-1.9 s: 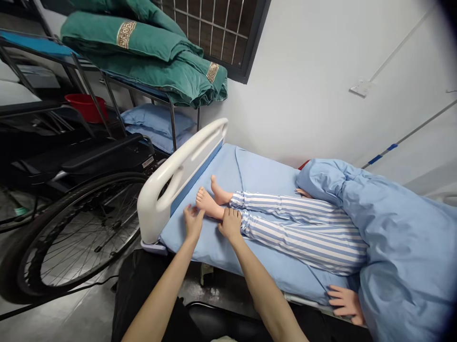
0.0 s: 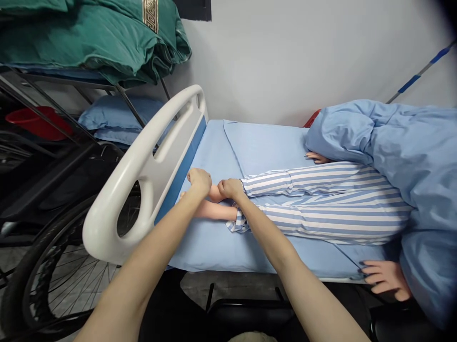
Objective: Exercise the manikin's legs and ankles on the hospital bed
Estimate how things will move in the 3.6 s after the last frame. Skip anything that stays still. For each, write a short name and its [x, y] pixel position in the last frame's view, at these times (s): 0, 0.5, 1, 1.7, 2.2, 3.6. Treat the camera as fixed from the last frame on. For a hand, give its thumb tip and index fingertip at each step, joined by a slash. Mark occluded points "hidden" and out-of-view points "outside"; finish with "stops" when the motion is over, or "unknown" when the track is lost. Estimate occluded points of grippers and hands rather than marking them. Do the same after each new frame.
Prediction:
left hand: [215, 181]/[209, 182] [204, 190]/[202, 177] [217, 182]/[211, 181] [200, 189]/[202, 175] [211, 188]/[205, 181] [199, 177]/[198, 178]

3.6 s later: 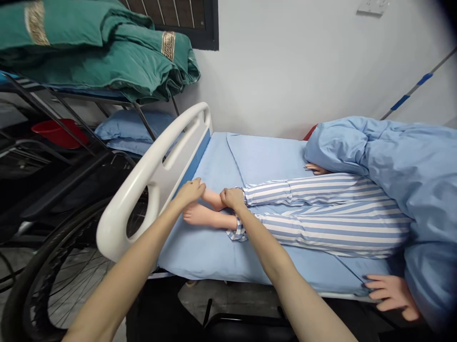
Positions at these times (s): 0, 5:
left hand: [202, 184]/[201, 185] [192, 203]/[186, 201]

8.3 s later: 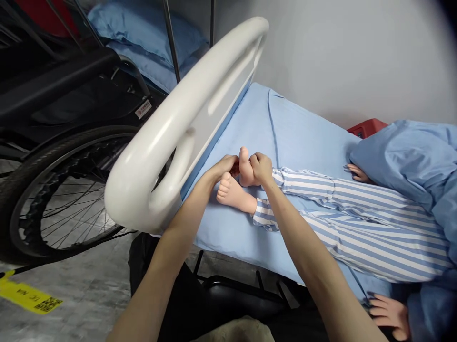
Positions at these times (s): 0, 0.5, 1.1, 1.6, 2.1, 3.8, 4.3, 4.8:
manikin in striped pajamas: [343, 228] [345, 226] [346, 224] [351, 232] [356, 237] [356, 241] [357, 238] [353, 238]
right hand: [250, 158]/[249, 164] [254, 157]/[251, 164] [254, 157]/[251, 164] [255, 158]/[250, 164] [254, 161]/[249, 166] [245, 193]/[241, 196] stops

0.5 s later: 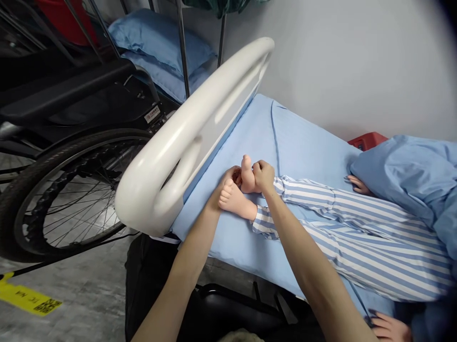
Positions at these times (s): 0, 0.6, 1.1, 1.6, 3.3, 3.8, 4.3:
manikin in striped pajamas: [346, 237] [348, 236] [353, 244] [358, 249] [358, 254] [359, 251] [355, 250]
left hand: [230, 178]/[237, 182] [228, 177]/[232, 183] [224, 185]/[230, 188] [221, 185]/[229, 188] unknown
right hand: [257, 164]/[254, 170] [257, 163]/[254, 170] [258, 165]/[253, 171] [257, 168]/[252, 173] [247, 198]/[243, 201] stops

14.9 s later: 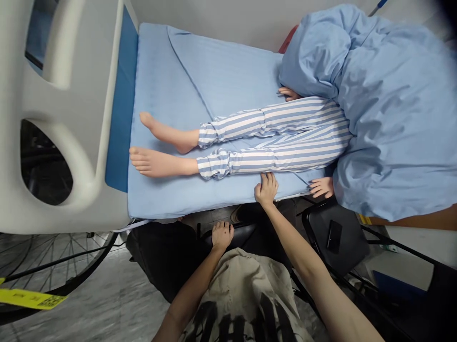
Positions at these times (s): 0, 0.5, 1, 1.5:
left hand: [231, 225]/[228, 226] [129, 233]/[112, 225] [101, 228]/[37, 230] [93, 222]/[65, 210]

